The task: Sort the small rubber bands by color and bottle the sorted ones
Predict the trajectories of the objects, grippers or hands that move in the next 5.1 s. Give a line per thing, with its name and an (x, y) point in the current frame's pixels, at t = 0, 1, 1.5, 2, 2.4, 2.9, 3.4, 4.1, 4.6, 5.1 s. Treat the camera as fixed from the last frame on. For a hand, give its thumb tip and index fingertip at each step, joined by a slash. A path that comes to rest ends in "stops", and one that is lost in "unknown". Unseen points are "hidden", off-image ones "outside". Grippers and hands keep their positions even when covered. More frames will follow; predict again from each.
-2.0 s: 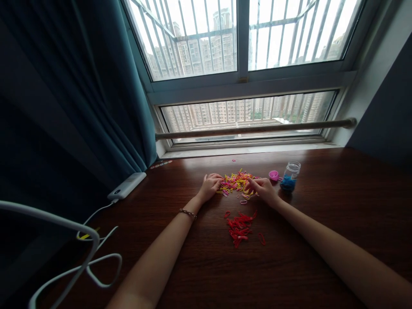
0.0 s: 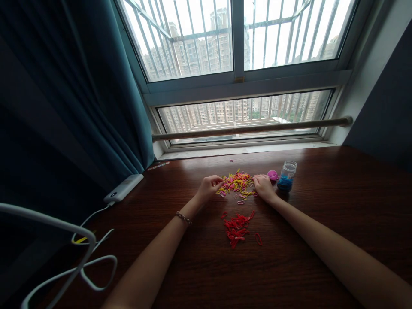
left hand: (225, 183)/(225, 185) (220, 185)/(224, 184) (221, 188)/(227, 187) (217, 183)/(220, 181) (221, 183)/(220, 183) (240, 198)/(239, 200) (227, 191)/(231, 190) stops
right hand: (254, 178)/(250, 183) (252, 177)/(247, 178) (252, 178)/(249, 177) (249, 179)/(247, 181) (235, 204)/(233, 205) (238, 193)/(231, 187) (236, 196)/(230, 186) stops

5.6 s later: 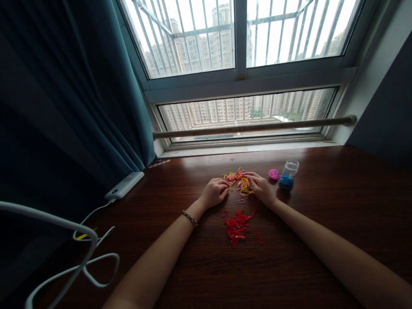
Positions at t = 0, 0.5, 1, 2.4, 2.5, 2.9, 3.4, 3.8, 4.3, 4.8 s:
small red rubber band: hidden hidden (223, 182) (237, 215) (238, 214) hidden hidden hidden hidden hidden
left hand: (228, 190)/(231, 191) (228, 189)/(231, 190) (226, 187)/(228, 182) (240, 217)/(240, 216) (240, 215)/(239, 214) (229, 187)/(233, 182) (229, 188)/(232, 185) (225, 186)/(228, 184) (221, 183)/(224, 181) (219, 182)/(221, 178)
right hand: (249, 178)/(241, 177) (254, 172)/(246, 179) (247, 177)/(242, 186) (247, 178)/(243, 186) (249, 176)/(244, 182) (246, 180)/(241, 184) (250, 176)/(245, 176) (252, 177)/(249, 175) stops

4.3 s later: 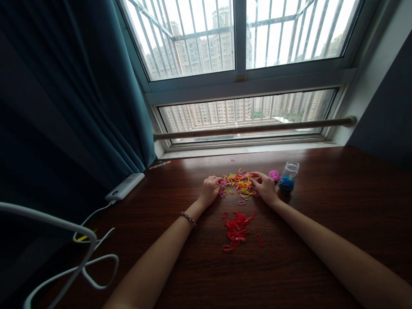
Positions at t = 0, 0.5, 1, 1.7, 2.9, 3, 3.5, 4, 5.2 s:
small red rubber band: (252, 179) (251, 179) (252, 179) (232, 209) hidden hidden hidden hidden hidden
left hand: (221, 184)/(224, 182) (219, 183)/(221, 179) (220, 182)/(221, 183) (219, 180)/(219, 180) (237, 195)/(240, 187) (237, 195)/(241, 188) (238, 196)/(241, 190) (236, 193)/(238, 189) (230, 190)/(228, 189)
right hand: (251, 179)/(250, 174) (252, 178)/(250, 176) (252, 179)/(249, 176) (236, 205)/(233, 210) (249, 187)/(243, 188) (249, 186)/(243, 188) (253, 180)/(248, 178) (248, 186)/(245, 188) (247, 183)/(245, 183)

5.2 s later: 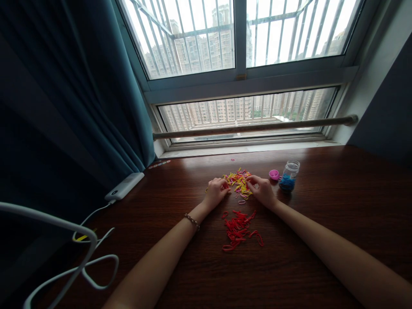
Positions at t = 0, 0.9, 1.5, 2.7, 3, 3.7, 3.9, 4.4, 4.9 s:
left hand: (230, 190)/(228, 189) (228, 182)/(226, 184) (243, 202)/(240, 210) (232, 188)/(235, 183) (233, 189)/(236, 184) (226, 182)/(230, 185) (222, 180)/(227, 178) (227, 185)/(230, 185) (229, 188)/(234, 186)
right hand: (247, 182)/(246, 182) (250, 180)/(248, 179) (248, 185)/(246, 180) (246, 182)/(245, 178) (247, 177)/(247, 171) (252, 172)/(248, 175) (255, 170)/(250, 178) (246, 179)/(246, 194) (259, 168)/(255, 179)

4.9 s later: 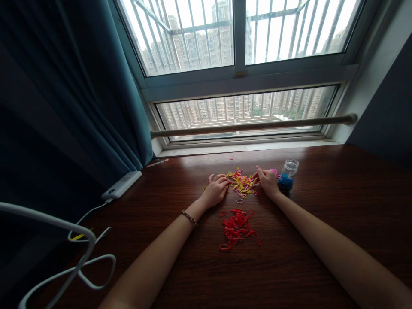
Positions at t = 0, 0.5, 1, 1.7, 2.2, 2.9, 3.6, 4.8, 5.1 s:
pile of mixed-color rubber bands: (240, 182) (241, 182) (237, 183) (236, 183) (235, 182) (234, 184) (231, 182) (237, 183) (237, 183)
small red rubber band: hidden hidden hidden (218, 180) (267, 251) stops
left hand: (227, 187)/(232, 185) (228, 188)/(233, 186) (221, 180)/(224, 179) (221, 179)/(220, 180) (239, 203)/(231, 208) (221, 183)/(220, 185) (239, 206)/(235, 209) (235, 179)/(239, 178) (234, 179)/(237, 181)
right hand: (257, 167)/(253, 178) (254, 170)/(251, 178) (250, 174)/(249, 178) (251, 175)/(250, 172) (251, 174)/(249, 172) (241, 179)/(238, 182) (245, 181)/(240, 179) (243, 186)/(235, 186) (242, 187)/(236, 187)

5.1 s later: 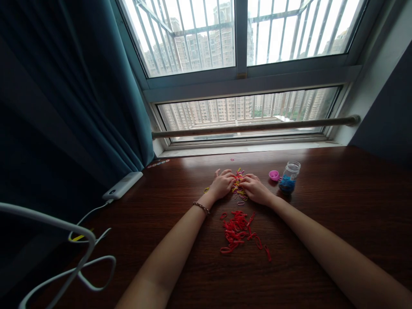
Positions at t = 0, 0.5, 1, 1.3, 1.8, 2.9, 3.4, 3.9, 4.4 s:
small red rubber band: hidden (228, 175) (225, 172) (220, 168) (215, 167) hidden hidden hidden hidden
small red rubber band: hidden hidden (245, 177) (235, 183) (234, 216) hidden hidden hidden hidden
left hand: (235, 181)/(238, 183) (230, 177)/(231, 176) (226, 172)/(227, 172) (223, 168)/(222, 170) (217, 165)/(217, 168) (231, 180)/(234, 179) (229, 184)/(236, 182) (229, 180)/(230, 180) (227, 176)/(229, 175)
right hand: (243, 189)/(237, 188) (244, 185)/(240, 186) (247, 179)/(243, 179) (235, 186)/(234, 188) (235, 216)/(236, 218) (242, 183)/(239, 180) (242, 183)/(241, 182) (244, 180)/(242, 181) (250, 177)/(247, 176)

